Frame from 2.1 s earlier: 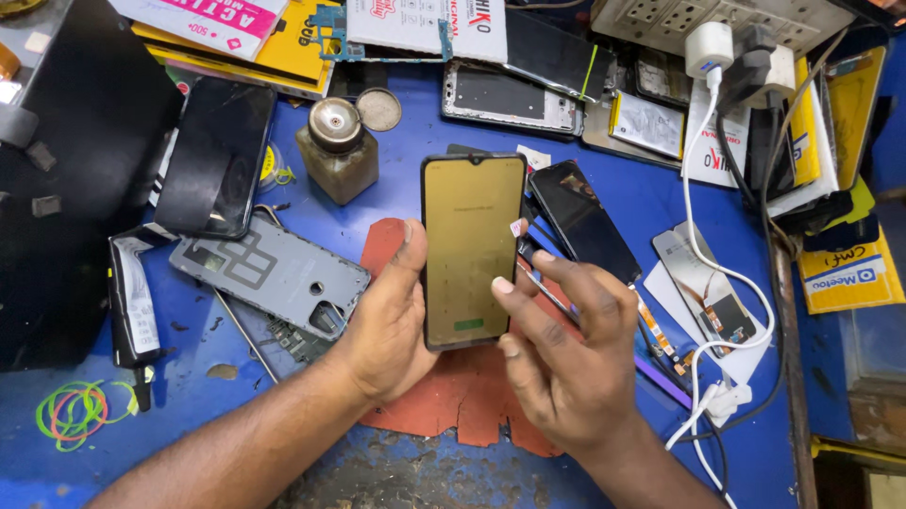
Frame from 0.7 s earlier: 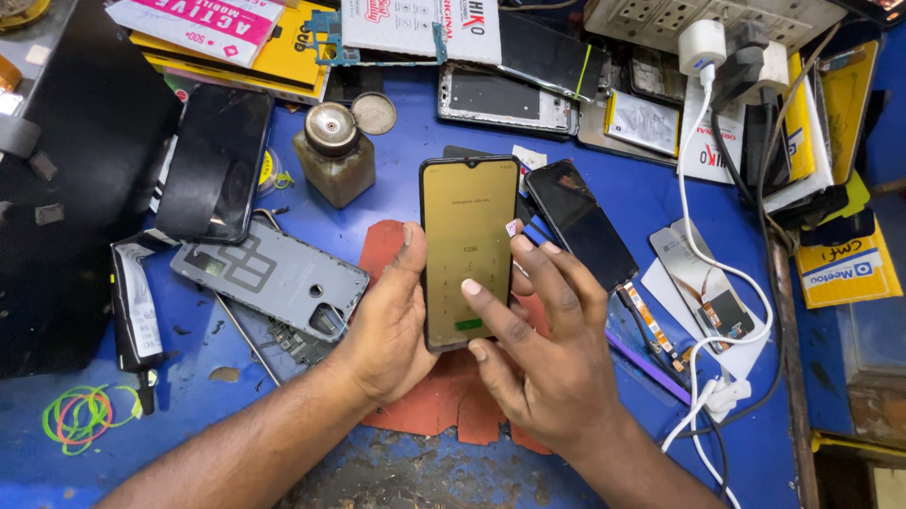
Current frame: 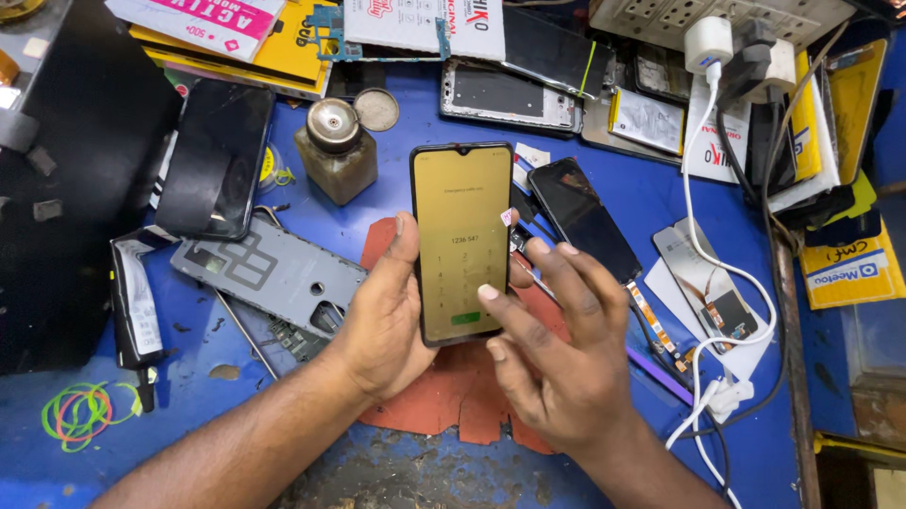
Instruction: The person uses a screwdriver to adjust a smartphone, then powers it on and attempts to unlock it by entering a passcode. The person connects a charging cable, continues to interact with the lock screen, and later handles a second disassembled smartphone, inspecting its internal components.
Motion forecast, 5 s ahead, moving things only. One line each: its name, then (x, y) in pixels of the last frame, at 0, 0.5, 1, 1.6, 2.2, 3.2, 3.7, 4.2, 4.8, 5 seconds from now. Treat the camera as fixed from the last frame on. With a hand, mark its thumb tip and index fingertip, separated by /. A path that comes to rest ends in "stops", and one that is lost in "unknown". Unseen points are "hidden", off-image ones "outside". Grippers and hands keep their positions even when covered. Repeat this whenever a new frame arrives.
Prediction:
black smartphone with working display: (463, 243) (460, 240) (451, 233) (440, 230) (443, 235) (472, 251) (468, 249) (465, 246) (460, 241) (459, 242)
left hand: (398, 215)/(500, 218) (395, 210)/(490, 213) (382, 201)/(489, 206) (374, 199)/(482, 202) (380, 204)/(489, 209) (411, 223)/(499, 234) (402, 228)/(492, 233) (401, 220)/(493, 234) (395, 212)/(492, 219) (392, 213)/(495, 219)
right hand: (495, 336)/(490, 291) (483, 351)/(464, 308) (528, 332)/(509, 302) (498, 362)/(464, 331) (506, 357)/(473, 325) (479, 349)/(464, 305) (499, 329)/(493, 280) (490, 341)/(474, 299) (523, 325)/(508, 297) (524, 328)/(504, 298)

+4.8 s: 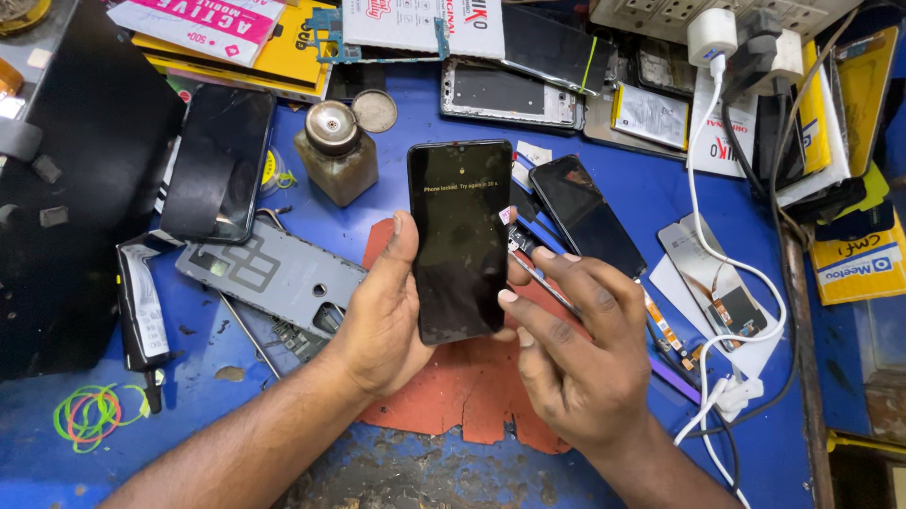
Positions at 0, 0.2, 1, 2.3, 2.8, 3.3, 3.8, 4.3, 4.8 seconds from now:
black smartphone with working display: (462, 240) (460, 241) (467, 246) (463, 242) (467, 248) (452, 237) (457, 239) (506, 272) (591, 217)
left hand: (396, 212)/(494, 217) (393, 213)/(496, 217) (405, 222)/(493, 225) (395, 212)/(504, 218) (401, 219)/(507, 227) (381, 207)/(487, 207) (392, 211)/(495, 226) (447, 244)/(533, 271) (345, 466)/(351, 433)
right hand: (526, 324)/(510, 295) (527, 326)/(506, 296) (494, 351)/(462, 323) (539, 318)/(518, 293) (535, 318)/(519, 293) (519, 358)/(487, 333) (559, 317)/(540, 302) (516, 330)/(507, 277) (589, 282)/(576, 253)

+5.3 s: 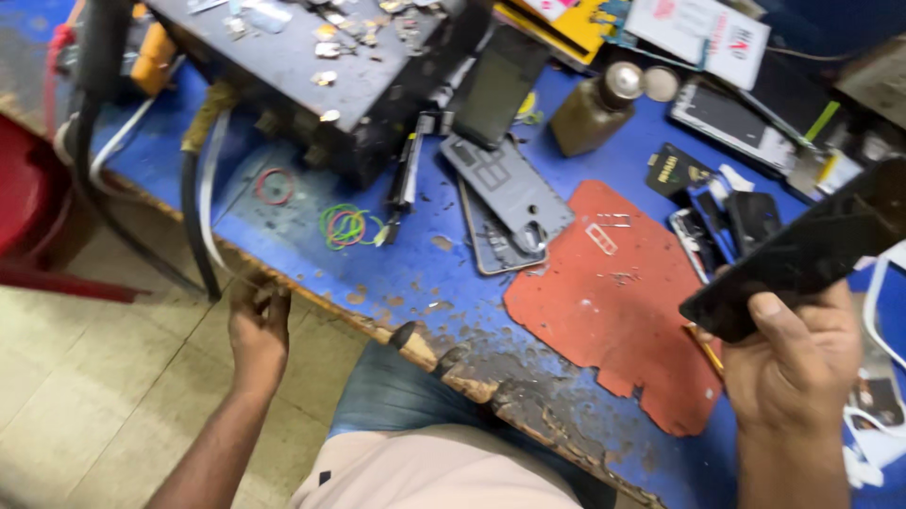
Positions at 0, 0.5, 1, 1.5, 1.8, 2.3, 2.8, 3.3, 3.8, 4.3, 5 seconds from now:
black smartphone with working display: (804, 249) (836, 281) (605, 288) (578, 293) (579, 294) (611, 304) (613, 308) (628, 298) (588, 300) (580, 285) (496, 274)
white charging cable: (208, 212) (214, 294) (279, 301) (291, 299) (290, 302) (281, 331) (277, 321) (297, 304) (274, 303) (282, 302) (265, 304)
left hand: (284, 277)/(271, 269) (323, 398)/(336, 402) (466, 395)/(458, 375) (531, 372)/(524, 353) (528, 370)/(521, 349) (511, 355)/(496, 352) (495, 353)/(485, 352) (506, 438)/(506, 422) (475, 364)/(461, 364) (459, 300)/(502, 286) (443, 243)/(525, 268)
right hand: (761, 302)/(774, 272) (796, 336)/(800, 291) (611, 322)/(594, 299) (591, 323)/(570, 312) (588, 321)/(568, 310) (592, 332)/(576, 314) (575, 339)/(584, 297) (583, 328)/(609, 288) (542, 340)/(569, 308) (537, 336)/(552, 300) (531, 346)/(549, 308)

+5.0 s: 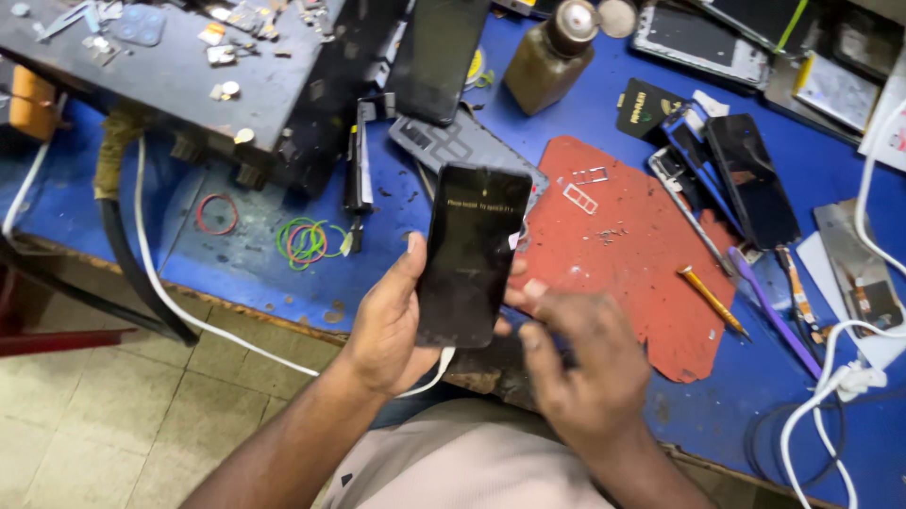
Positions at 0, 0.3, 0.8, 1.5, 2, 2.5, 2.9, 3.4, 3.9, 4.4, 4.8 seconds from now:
left hand: (410, 235)/(502, 243) (401, 229)/(490, 231) (401, 231)/(492, 231) (401, 235)/(496, 240) (404, 239)/(492, 247) (407, 241)/(500, 253) (409, 244)/(506, 259) (410, 252)/(502, 266) (409, 252)/(503, 269) (402, 246)/(503, 259) (408, 244)/(503, 259)
right hand: (522, 323)/(533, 284) (450, 373)/(434, 340) (473, 367)/(457, 337) (504, 366)/(496, 339) (469, 362)/(494, 320) (469, 356)/(515, 325) (468, 362)/(523, 322) (467, 365)/(527, 322) (469, 364)/(527, 324) (468, 359)/(526, 320) (474, 354)/(530, 315)

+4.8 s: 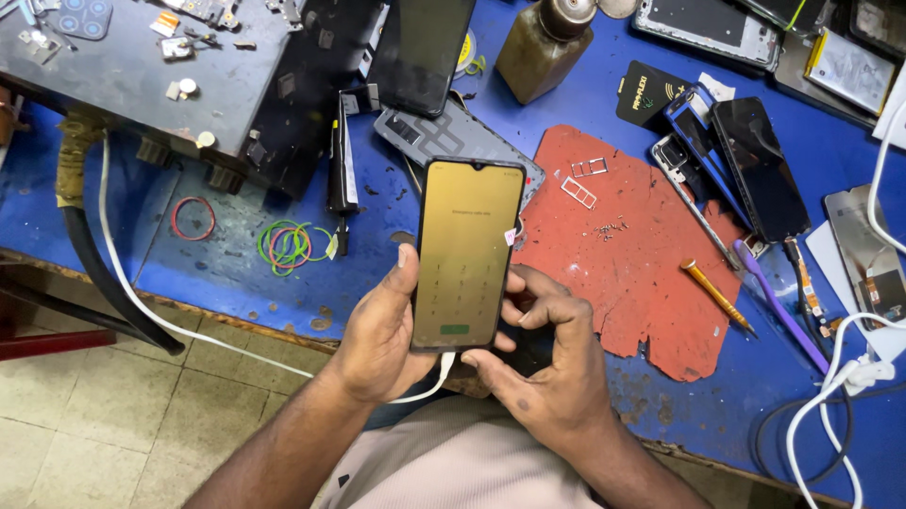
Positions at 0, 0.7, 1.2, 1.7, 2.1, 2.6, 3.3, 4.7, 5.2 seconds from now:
black smartphone with working display: (466, 254) (454, 249) (445, 244) (445, 244) (445, 244) (462, 254) (465, 261) (431, 47) (437, 28)
left hand: (397, 244)/(498, 258) (388, 239)/(482, 252) (380, 236)/(478, 240) (380, 236)/(476, 239) (381, 238)/(477, 243) (398, 250)/(478, 253) (401, 248)/(490, 262) (370, 290)/(353, 218) (365, 261)/(364, 213)
right hand: (469, 356)/(527, 316) (489, 348)/(528, 318) (506, 374)/(484, 348) (489, 387)/(465, 355) (490, 387)/(466, 357) (488, 339)/(490, 286) (533, 326)/(542, 296) (461, 89)/(488, 65) (468, 89)/(485, 39)

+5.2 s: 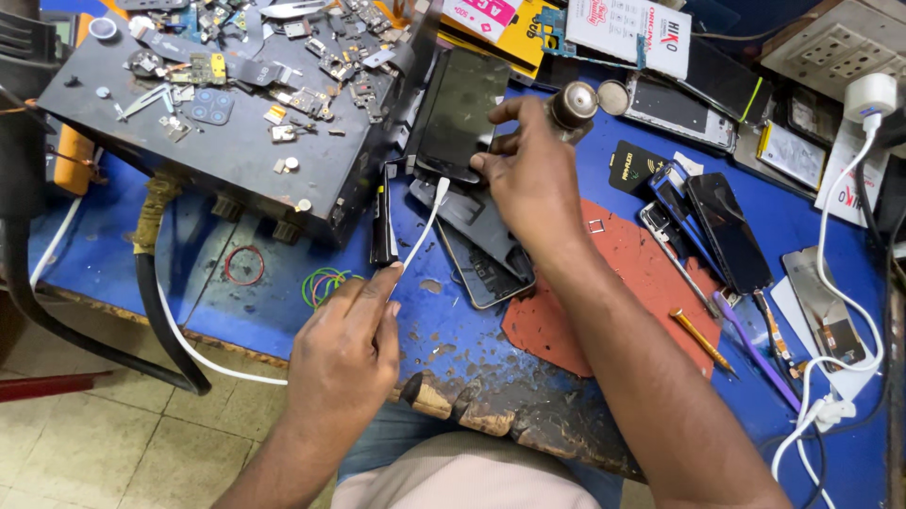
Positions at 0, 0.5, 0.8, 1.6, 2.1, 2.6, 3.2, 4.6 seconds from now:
white charging cable: (262, 379) (287, 382) stops
disassembled smartphone with exposed internals: (729, 232) (729, 232) (729, 232) (729, 232) (729, 232) (729, 232) (703, 233) (631, 326)
gold precision screwdriver: (702, 341) (702, 341) (702, 341) (710, 339) (732, 371) (764, 385) (780, 391) (780, 391)
left hand: (393, 307)/(395, 265) (461, 388)/(488, 369) (468, 392)/(483, 383) (474, 368)/(483, 342) (590, 328)/(595, 257) (580, 311)/(584, 239) (614, 335)/(630, 268) (629, 350)/(618, 267)
right hand: (482, 159)/(498, 120) (622, 291)/(624, 278) (697, 380)/(705, 373) (685, 350)/(690, 330) (707, 372)/(706, 348) (731, 391)/(740, 373) (701, 271)/(748, 215) (723, 383)/(742, 355)

